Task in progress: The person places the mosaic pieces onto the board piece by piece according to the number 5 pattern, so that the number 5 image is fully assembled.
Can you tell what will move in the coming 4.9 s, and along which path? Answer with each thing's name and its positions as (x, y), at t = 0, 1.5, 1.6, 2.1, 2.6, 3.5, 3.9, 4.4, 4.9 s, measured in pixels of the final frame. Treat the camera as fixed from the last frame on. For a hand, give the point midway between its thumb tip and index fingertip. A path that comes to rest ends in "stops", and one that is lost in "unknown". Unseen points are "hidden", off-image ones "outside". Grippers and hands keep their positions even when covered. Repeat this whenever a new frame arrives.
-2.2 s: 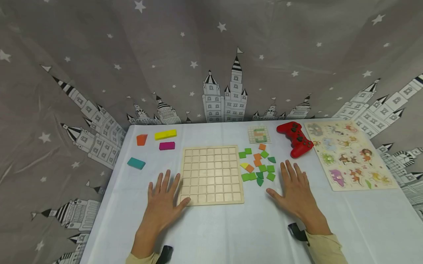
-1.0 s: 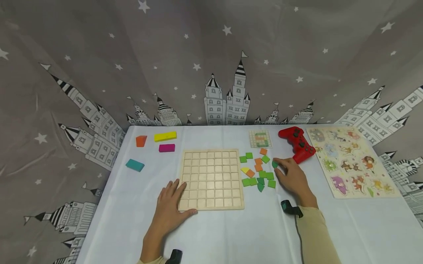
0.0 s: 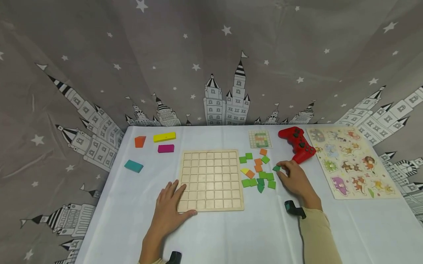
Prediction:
dark green quarter-circle tile: (277, 169) (205, 162) stops
orange square tile: (263, 152) (263, 152) (263, 152) (263, 152) (263, 152) (266, 153) (268, 153) (269, 154) (235, 161)
right hand: (270, 169) (197, 162) (196, 162) (194, 162) (195, 162) (261, 155) (262, 154) (262, 154) (227, 161)

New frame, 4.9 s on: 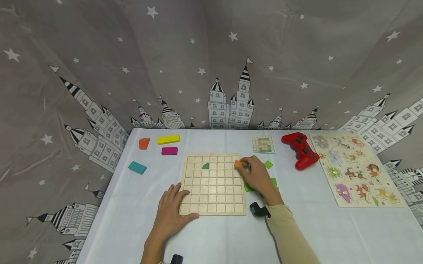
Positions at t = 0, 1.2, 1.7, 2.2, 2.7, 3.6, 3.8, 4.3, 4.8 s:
orange square tile: (238, 164) (205, 173) stops
orange square tile: (253, 178) (253, 178) (254, 177) (255, 175) (254, 172) (234, 174) (211, 179) (204, 181) (205, 181)
right hand: (230, 164) (198, 173) (219, 171) (247, 176) (248, 170) (226, 173) (206, 178) (197, 181) (206, 179)

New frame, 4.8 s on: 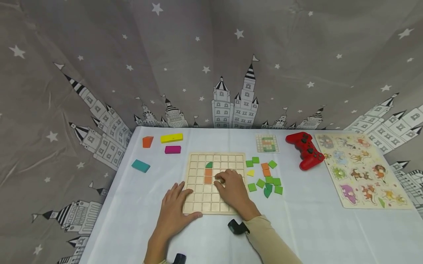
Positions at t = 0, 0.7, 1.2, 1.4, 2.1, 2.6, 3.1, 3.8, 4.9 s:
orange square tile: (265, 166) (265, 167) (265, 167) (265, 166) (251, 167) (225, 175) (217, 181) stops
right hand: (209, 178) (259, 165) (259, 165) (259, 165) (244, 166) (218, 175) (210, 180) (211, 179) (253, 166)

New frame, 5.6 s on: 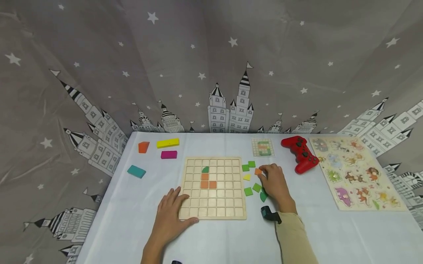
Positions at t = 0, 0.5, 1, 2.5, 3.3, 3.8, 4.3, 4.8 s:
orange square tile: (258, 172) (252, 169) (239, 173) (221, 185) stops
light green square tile: (270, 168) (270, 168) (270, 168) hidden (271, 169) (268, 168) (241, 168) (217, 170)
right hand: (251, 171) (246, 169) (231, 173) (251, 169) (264, 169) (262, 169) (235, 167) (211, 169)

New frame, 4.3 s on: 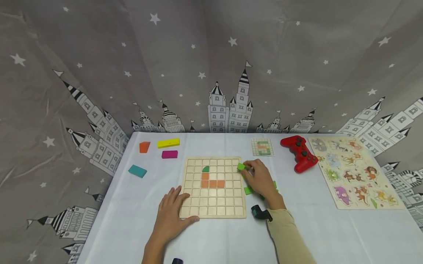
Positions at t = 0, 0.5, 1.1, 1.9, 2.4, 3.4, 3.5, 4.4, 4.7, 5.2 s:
light green square tile: (241, 167) (217, 169) (212, 168) stops
light green square tile: (251, 163) (251, 163) (251, 163) (251, 164) (252, 163) (242, 162) (235, 164) (220, 169) stops
right hand: (235, 166) (211, 168) (207, 167) (237, 162) (246, 163) (235, 163) (230, 164) (214, 168) (214, 168) (237, 166)

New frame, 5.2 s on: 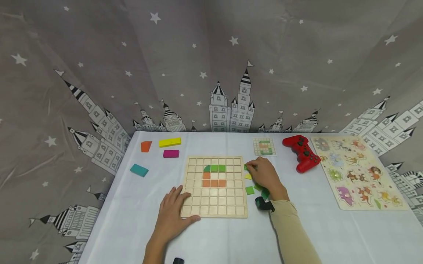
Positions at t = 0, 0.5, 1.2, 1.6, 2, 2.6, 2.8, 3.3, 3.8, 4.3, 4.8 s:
light green square tile: (247, 166) (259, 168) (260, 167) (251, 166) (236, 168) (229, 168) stops
right hand: (238, 166) (252, 167) (253, 167) (243, 167) (228, 167) (222, 168) (223, 168) (241, 172) (246, 174) (242, 174) (242, 174)

